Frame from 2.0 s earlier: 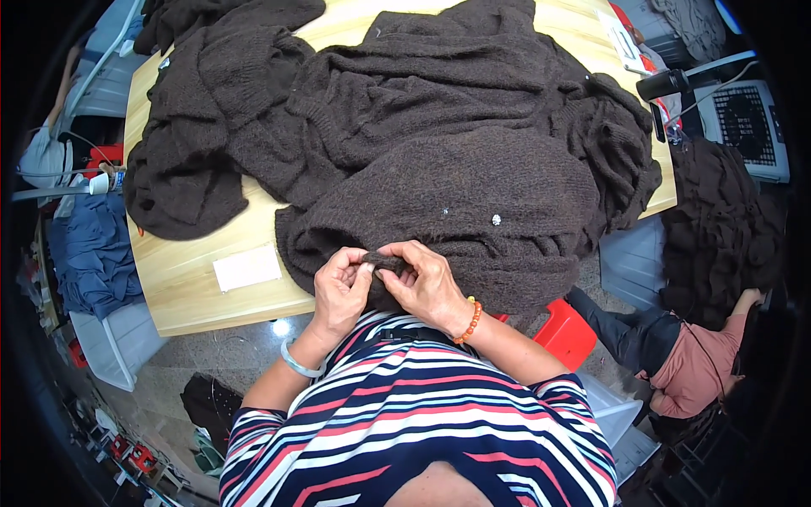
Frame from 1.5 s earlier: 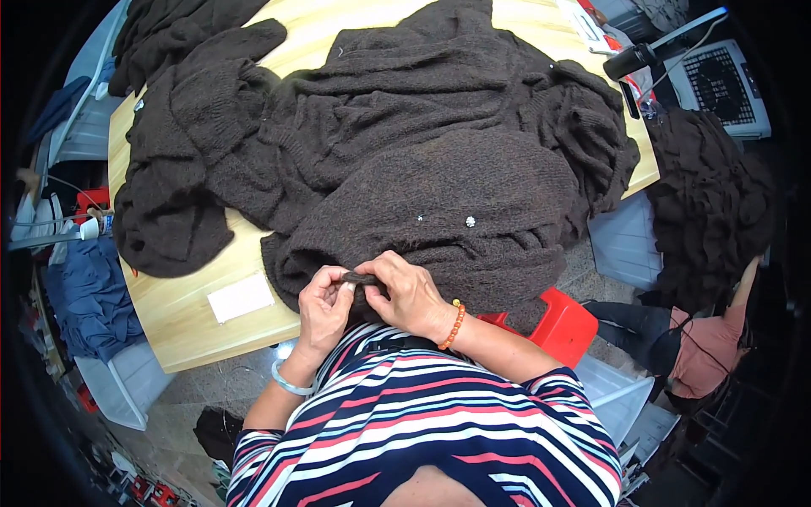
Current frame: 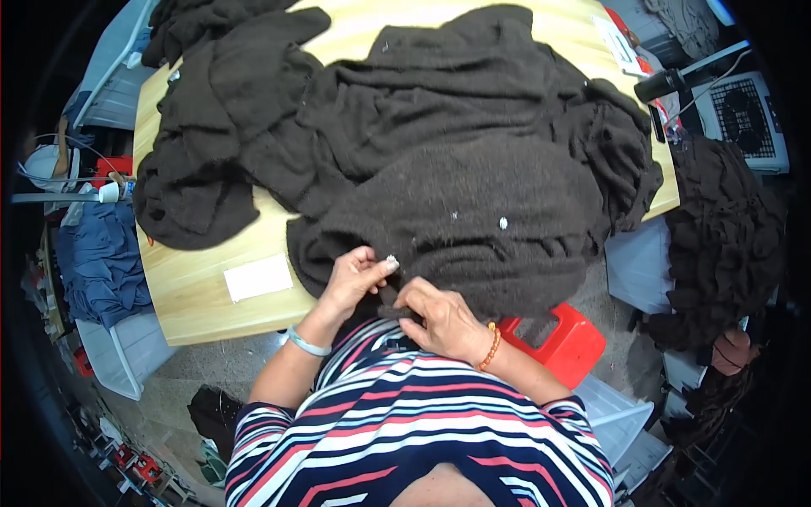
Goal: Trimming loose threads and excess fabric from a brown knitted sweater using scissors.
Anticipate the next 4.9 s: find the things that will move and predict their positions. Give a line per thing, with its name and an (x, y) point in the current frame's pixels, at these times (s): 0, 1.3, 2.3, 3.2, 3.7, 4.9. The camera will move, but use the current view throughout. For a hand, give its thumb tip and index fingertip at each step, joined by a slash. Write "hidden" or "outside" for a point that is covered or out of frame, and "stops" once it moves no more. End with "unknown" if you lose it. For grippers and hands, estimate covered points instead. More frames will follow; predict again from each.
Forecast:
brown knitted sweater with buttons: (456, 222) (496, 219) (504, 220) (486, 220) (470, 227) (476, 224)
left hand: (392, 262)/(382, 265) (385, 262)/(376, 272) (380, 272)/(382, 257) (383, 264)/(386, 258) (383, 271)/(386, 265) (417, 304)/(413, 295)
right hand: (405, 321)/(404, 306) (389, 280)/(388, 257) (390, 277)/(390, 264) (413, 279)/(405, 266) (413, 285)/(406, 276) (439, 290)/(435, 287)

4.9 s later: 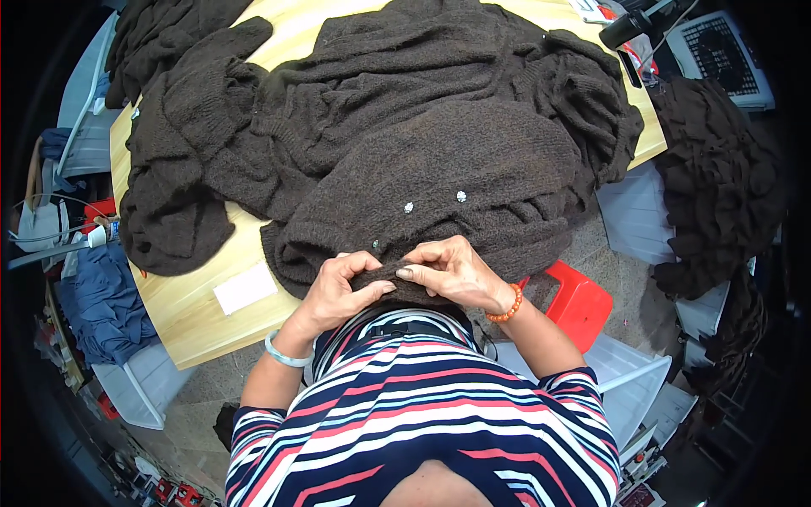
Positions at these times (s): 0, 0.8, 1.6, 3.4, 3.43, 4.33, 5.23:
brown knitted sweater with buttons: (433, 196) (437, 193) (433, 200) (438, 193) (437, 193) (454, 185) (426, 195)
left hand: (388, 290)/(382, 281) (383, 292)/(381, 282) (407, 270)/(408, 260) (394, 265)/(400, 266) (396, 265)/(402, 264) (379, 266)/(388, 260) (399, 259)/(402, 253)
right hand: (403, 272)/(401, 270) (402, 295)/(398, 285) (404, 293)/(403, 279) (408, 282)/(404, 264) (410, 281)/(406, 263) (406, 270)/(398, 264) (424, 261)/(415, 255)

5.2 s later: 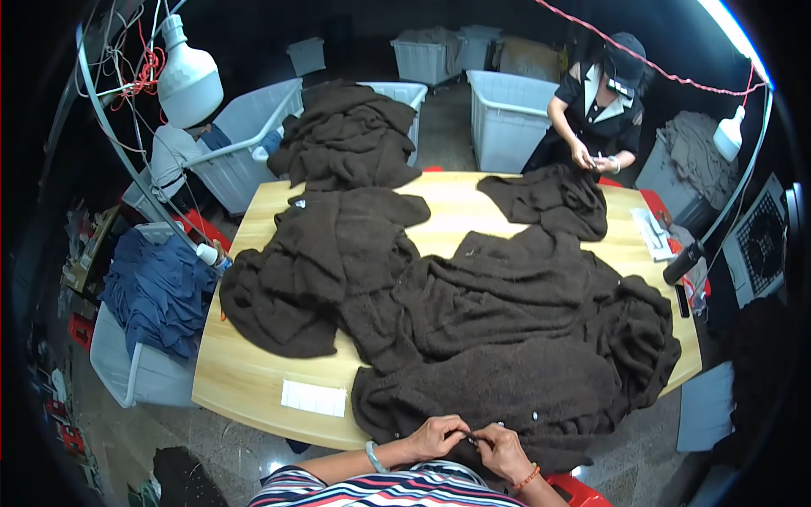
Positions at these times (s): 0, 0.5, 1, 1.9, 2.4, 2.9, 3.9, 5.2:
left hand: (461, 433)/(465, 430) (462, 431)/(467, 426) (474, 427)/(474, 413) (483, 421)/(490, 414) (486, 428)/(488, 422) (487, 420)/(489, 425) (483, 427)/(487, 421) (480, 428)/(469, 427)
right hand: (480, 440)/(475, 434) (470, 440)/(471, 439) (493, 441)/(494, 434) (483, 457)/(484, 448) (484, 453)/(487, 445) (490, 433)/(496, 424) (494, 436)/(493, 429) (500, 448)/(500, 448)

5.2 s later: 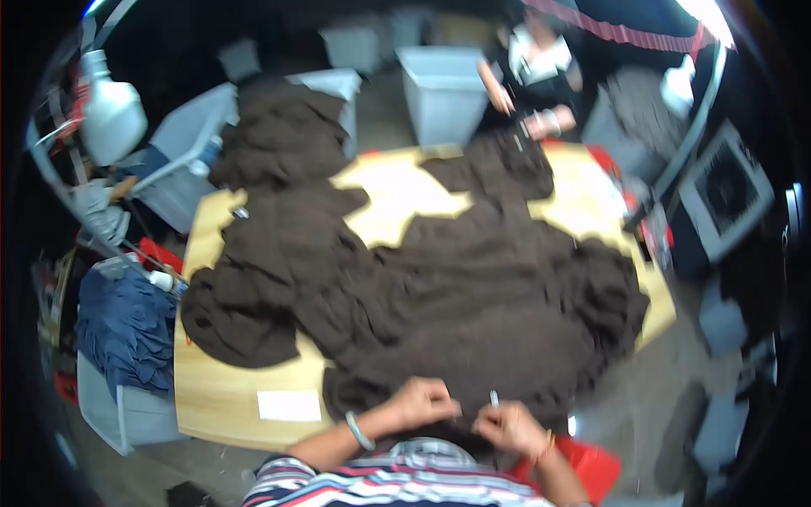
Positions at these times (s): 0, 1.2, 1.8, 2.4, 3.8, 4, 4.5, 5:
brown knitted sweater with buttons: (469, 365) (484, 367) (475, 369) (479, 370) (489, 373) (490, 374) (500, 375) (582, 397)
left hand: (455, 410)/(444, 411) (491, 403)/(493, 405) (491, 396)/(495, 400) (485, 409)/(487, 401) (471, 408)/(473, 405) (471, 411)/(474, 408) (482, 424)/(485, 395) (578, 423)/(568, 357)
right hand: (480, 426)/(480, 427) (495, 421)/(498, 417) (494, 412)/(497, 402) (495, 409)/(494, 401) (490, 413)/(483, 405) (488, 415)/(481, 412) (513, 400)/(516, 408) (588, 395)/(592, 384)

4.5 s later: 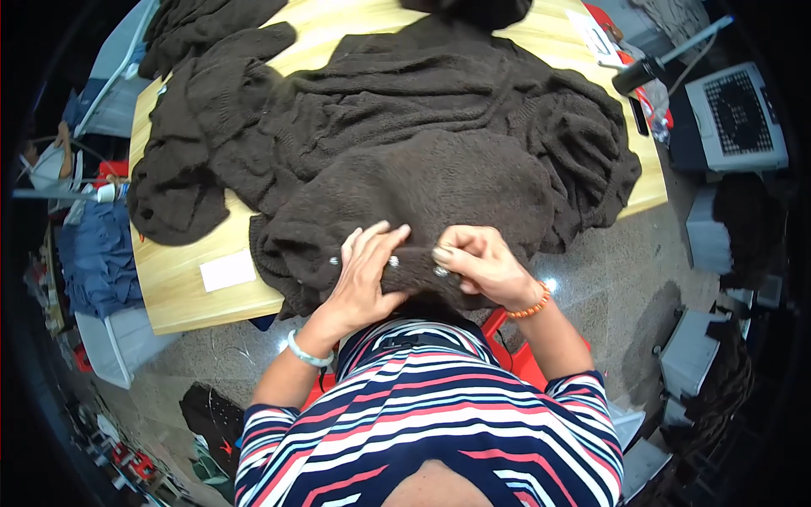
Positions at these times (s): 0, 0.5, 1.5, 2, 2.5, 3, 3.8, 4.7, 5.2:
brown knitted sweater with buttons: (424, 215) (533, 268) outside hidden hidden hidden hidden hidden hidden
brown knitted sweater with buttons: hidden (339, 238) (339, 238) (339, 226) (349, 229) (364, 228) (388, 206) (353, 221) (344, 214)
left hand: (406, 280)/(407, 242) (522, 305)/(509, 200) (268, 251)/(274, 245) (319, 290)/(304, 265) (274, 232)/(274, 226) (309, 253)/(299, 242) (312, 263)/(312, 261) (307, 246)/(310, 240) (301, 227)/(302, 238)
right hand: (436, 252)/(442, 264) (545, 266)/(552, 252) outside (356, 146)/(363, 137) (464, 192)/(448, 171) (428, 196)/(423, 190) (322, 264)/(312, 251) (343, 270)/(339, 258) (333, 277)/(327, 264)

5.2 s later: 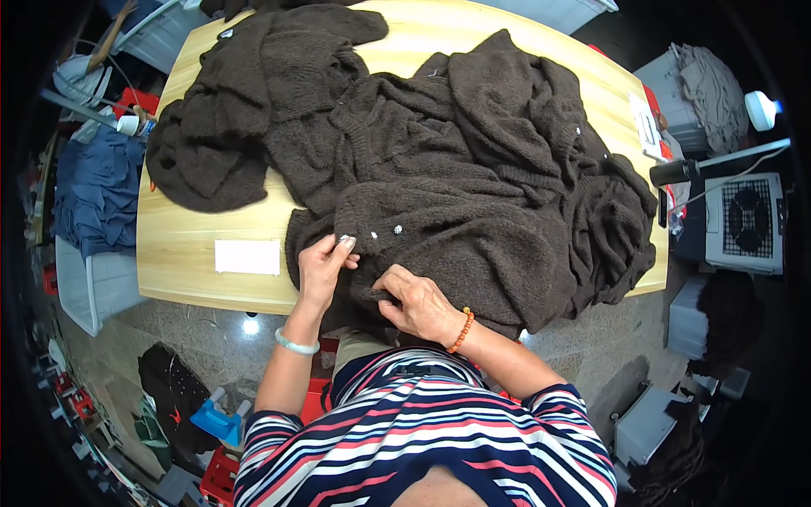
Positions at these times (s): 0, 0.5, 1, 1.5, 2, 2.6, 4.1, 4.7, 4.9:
brown knitted sweater with buttons: (437, 256) (447, 266) (439, 259) (427, 251) (432, 252) (436, 250) (431, 255) (420, 246) (420, 246)
left hand: (353, 240)/(352, 252) (358, 275)/(360, 274) (359, 276)/(365, 277) (364, 275)/(370, 281) (373, 291)/(372, 273) (372, 277)/(374, 270) (382, 275)/(384, 269) (387, 278)/(387, 272) (388, 279)/(388, 273)
right hand: (384, 304)/(381, 289) (373, 304)/(369, 285) (377, 293)/(371, 272) (380, 284)/(377, 267) (385, 285)/(383, 268) (394, 283)/(386, 272) (392, 282)/(391, 275) (405, 280)/(397, 281) (408, 279)/(402, 280)

